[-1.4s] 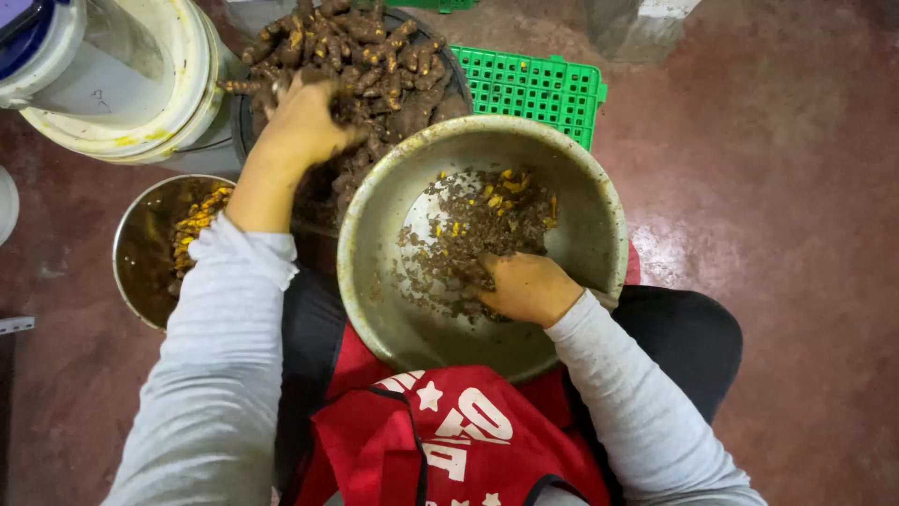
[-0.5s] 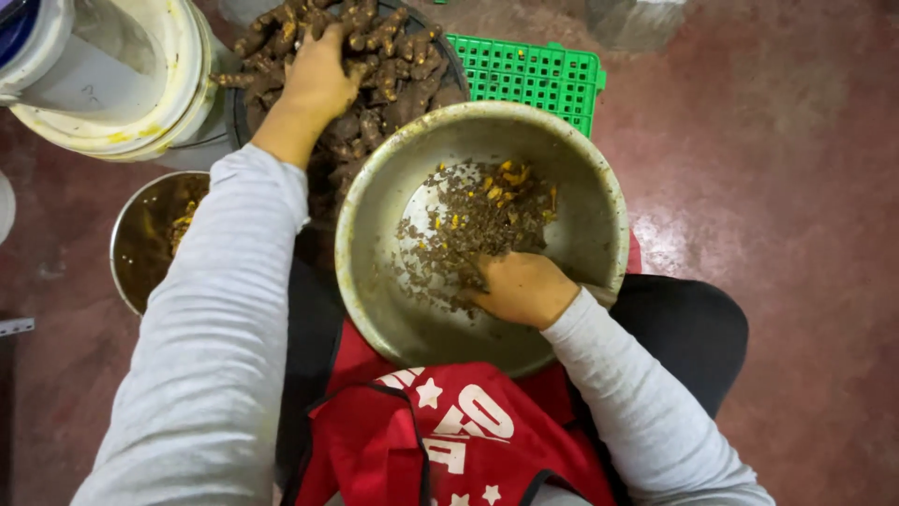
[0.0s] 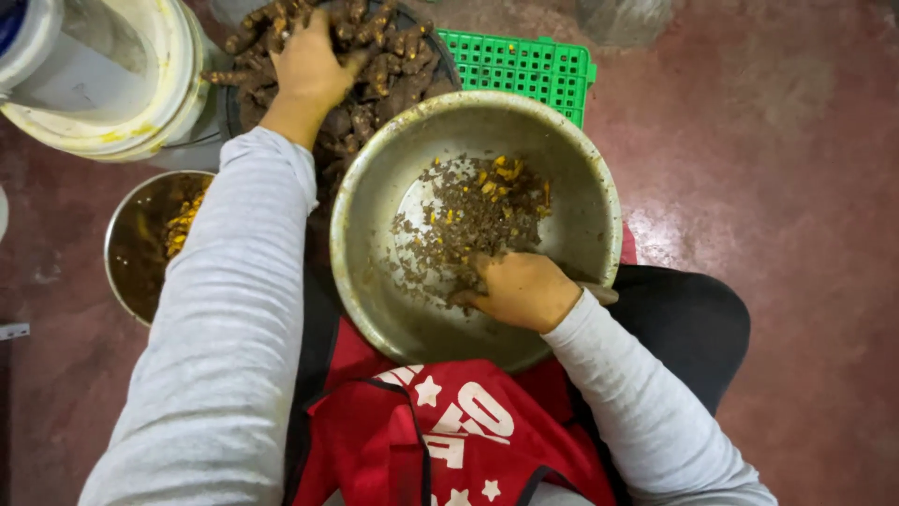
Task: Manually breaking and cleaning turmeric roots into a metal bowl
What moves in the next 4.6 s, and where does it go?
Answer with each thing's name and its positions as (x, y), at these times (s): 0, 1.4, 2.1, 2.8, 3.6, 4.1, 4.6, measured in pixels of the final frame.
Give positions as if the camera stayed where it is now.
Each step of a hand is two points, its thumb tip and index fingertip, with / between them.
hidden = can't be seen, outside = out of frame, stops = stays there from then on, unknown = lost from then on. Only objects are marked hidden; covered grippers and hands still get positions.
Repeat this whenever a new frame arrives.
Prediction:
small knife: (584, 287) (524, 195) (506, 188) (521, 186) (525, 193) (510, 196) (494, 205)
muddy turmeric root: (312, 25) (465, 210) (470, 213) (443, 173) (475, 219) (473, 228) (470, 252)
broken-off turmeric piece: hidden hidden hidden (507, 178) (509, 181) (506, 188) (496, 198)
left hand: (366, 54)/(326, 22) (469, 257)/(462, 174) (483, 230)/(471, 203) (464, 194)/(450, 161) (468, 176)/(499, 216) (467, 212)/(483, 222) (472, 222)/(478, 234)
right hand: (458, 301)/(479, 264) (472, 217)/(477, 203) (467, 197)/(472, 204) (489, 189)/(488, 183) (485, 187)/(488, 175) (472, 197)/(496, 178) (479, 205)/(490, 193)

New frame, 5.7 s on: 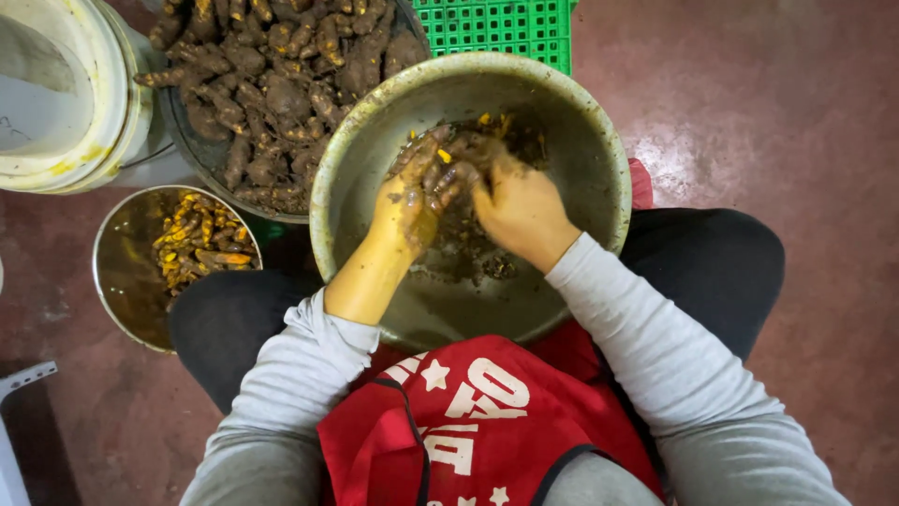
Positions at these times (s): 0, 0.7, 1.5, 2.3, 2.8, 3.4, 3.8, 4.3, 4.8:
small knife: hidden hidden (489, 202) (452, 216) (482, 158) (452, 168) (446, 177) (428, 186) (427, 184)
muddy turmeric root: (441, 166) (437, 173) (451, 175) (406, 234) (435, 194) (427, 177) (426, 180) (441, 168) (446, 172)
broken-off turmeric piece: hidden hidden hidden (511, 137) (510, 153) (472, 139) stops
left hand: (436, 142)/(444, 129) (400, 130)/(446, 141) (461, 135)/(456, 158) (429, 270)/(425, 256) (466, 194)/(466, 202) (379, 122)/(443, 143) (386, 125)/(440, 157) (371, 113)/(460, 146) (386, 128)/(460, 144)
right hand: (464, 173)/(485, 171) (452, 192)/(459, 169) (468, 197)/(462, 167) (497, 123)/(508, 144) (479, 160)/(477, 159) (455, 179)/(457, 171) (442, 187)/(449, 189) (443, 212)/(447, 213) (437, 210)/(438, 201)

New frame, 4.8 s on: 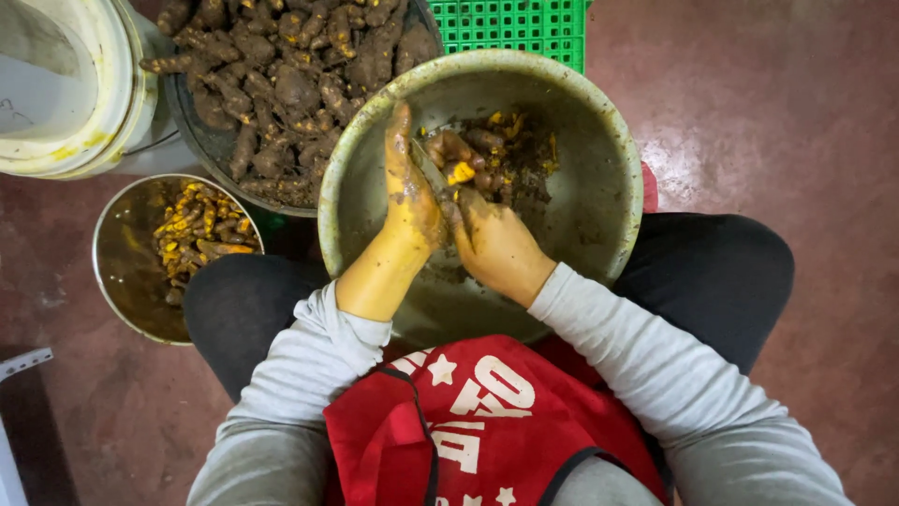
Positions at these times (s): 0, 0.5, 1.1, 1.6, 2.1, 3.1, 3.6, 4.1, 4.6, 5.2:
small knife: (437, 183) (448, 173) (459, 192) (439, 179) (439, 177) (475, 138) (475, 139) (472, 138) (440, 185) (474, 132)
muddy turmeric root: (458, 171) (451, 162) (435, 163) (449, 168) (444, 172) (457, 172) (450, 159) (451, 165) stops
left hand: (399, 125)/(472, 143) (399, 119)/(461, 146) (354, 109)/(451, 122) (423, 116)/(461, 144) (422, 123)/(457, 137) (456, 149)/(467, 136) (451, 119)/(459, 132) (417, 130)/(466, 135) (421, 142)/(467, 137) (433, 142)/(466, 141)
right hand: (446, 209)/(447, 200) (451, 200)/(461, 196) (458, 190)/(461, 185) (451, 203)/(459, 193) (454, 204)/(466, 187) (457, 179)/(464, 170) (474, 158)/(478, 157) (472, 155)/(477, 152) (453, 210)/(450, 222) (477, 154)/(478, 158)

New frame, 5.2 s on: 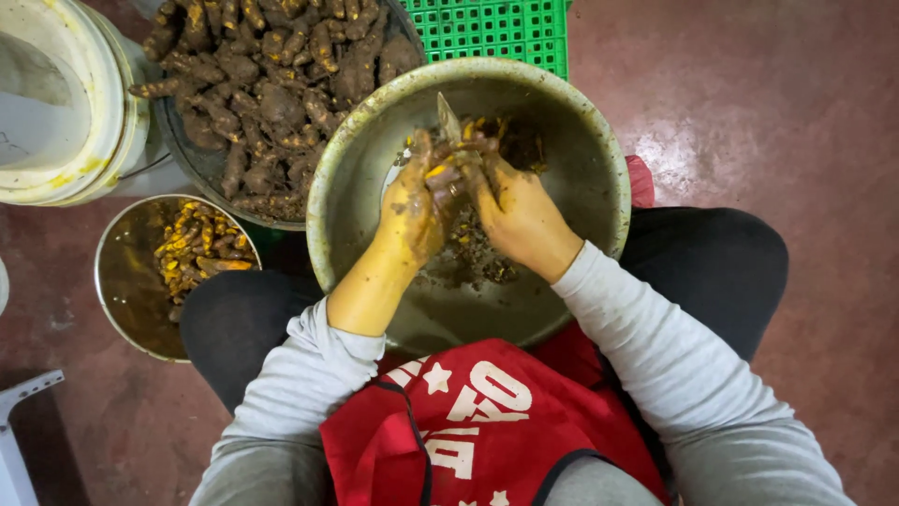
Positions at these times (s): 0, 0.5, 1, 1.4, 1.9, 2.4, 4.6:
small knife: (454, 138) (456, 138) (452, 158) (451, 168) (446, 165) (444, 155) (426, 191)
left hand: (417, 149)/(449, 146) (400, 131)/(449, 134) (391, 134)/(432, 161) (405, 128)/(450, 153) (414, 140)/(451, 161) (392, 149)/(436, 142) (387, 156)/(383, 134)
right hand: (457, 160)/(460, 163) (462, 167)/(469, 166) (460, 186)/(463, 199) (451, 186)/(454, 209) (457, 200)/(461, 204) (455, 189)/(458, 193) (437, 207)/(433, 226)

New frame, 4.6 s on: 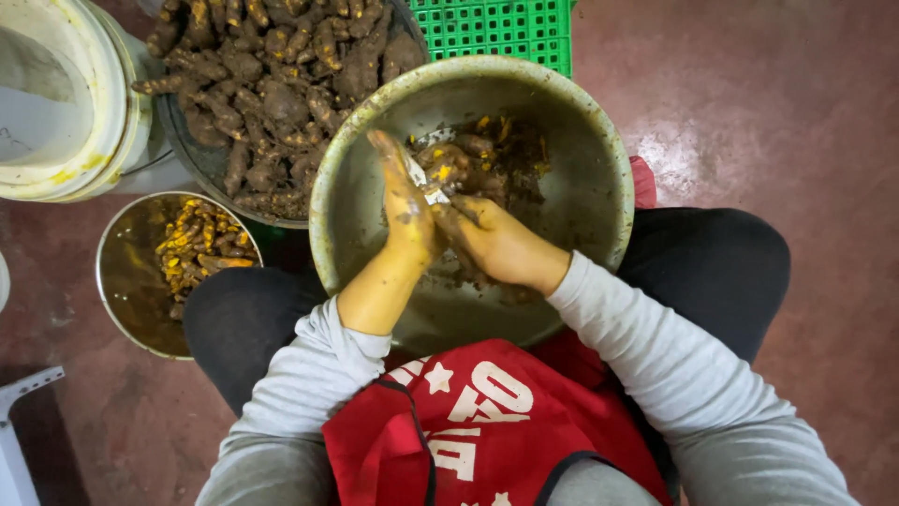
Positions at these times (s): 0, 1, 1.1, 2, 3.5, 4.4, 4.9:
small knife: (428, 190) (454, 179) (454, 179) (457, 139) (463, 133) (456, 153) (454, 170)
muddy turmeric root: (444, 171) (443, 152) (444, 152) (441, 166) (451, 164) (431, 169) (433, 164)
left hand: (390, 154)/(386, 132) (459, 161)/(450, 127) (461, 163)/(452, 135) (456, 172)/(440, 151) (455, 154)/(451, 147) (416, 154)/(443, 161) (393, 141)/(431, 138)
right hand: (440, 205)/(435, 225) (470, 182)/(479, 119) (458, 189)/(477, 114) (459, 156)/(454, 131) (469, 150)/(462, 132) (469, 160)/(469, 156) (453, 195)/(459, 178)

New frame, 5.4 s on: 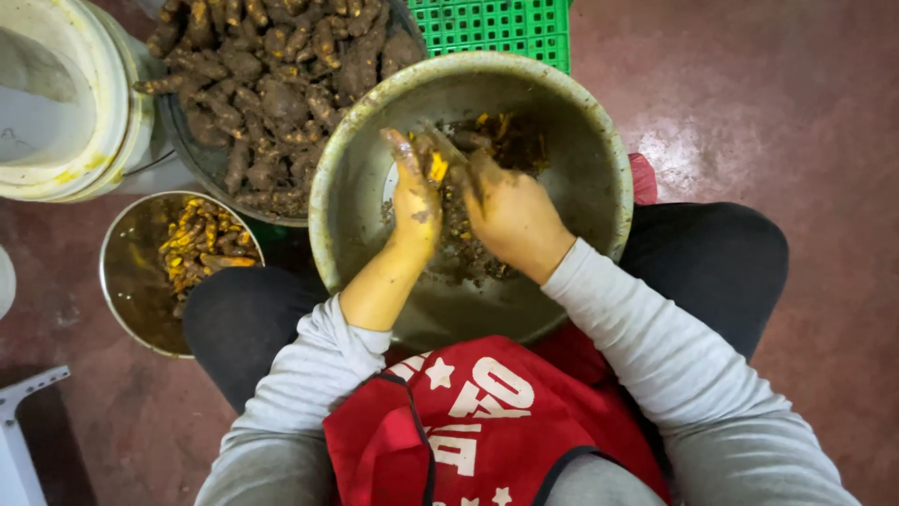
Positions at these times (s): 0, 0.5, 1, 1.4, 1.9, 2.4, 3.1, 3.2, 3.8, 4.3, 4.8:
small knife: (449, 152) (449, 155) (451, 165) (447, 163) (434, 177) (437, 175) (432, 199) (459, 195) (439, 181) (439, 202) (482, 175)
muddy turmeric root: (435, 167) (429, 171) (428, 168) (429, 168) (437, 154) (435, 164) (426, 159) (412, 155) (425, 166) (428, 178) (100, 206)
left hand: (383, 142)/(419, 135) (427, 163)/(447, 146) (408, 140)/(454, 148) (394, 127)/(451, 127) (390, 122)/(470, 134) (372, 129)/(459, 137) (353, 129)/(435, 113) (359, 123)/(416, 110) (366, 122)/(442, 130) (362, 141)/(437, 148) (159, 185)/(149, 182)
right hand: (450, 188)/(463, 177) (442, 185)/(464, 163) (446, 193)/(460, 176) (451, 192)/(459, 180) (449, 207)/(453, 191) (449, 208)/(457, 199) (440, 212)/(464, 221) (452, 213)/(492, 213) (443, 199)/(458, 186) (445, 219)/(458, 228) (515, 209)/(502, 180)

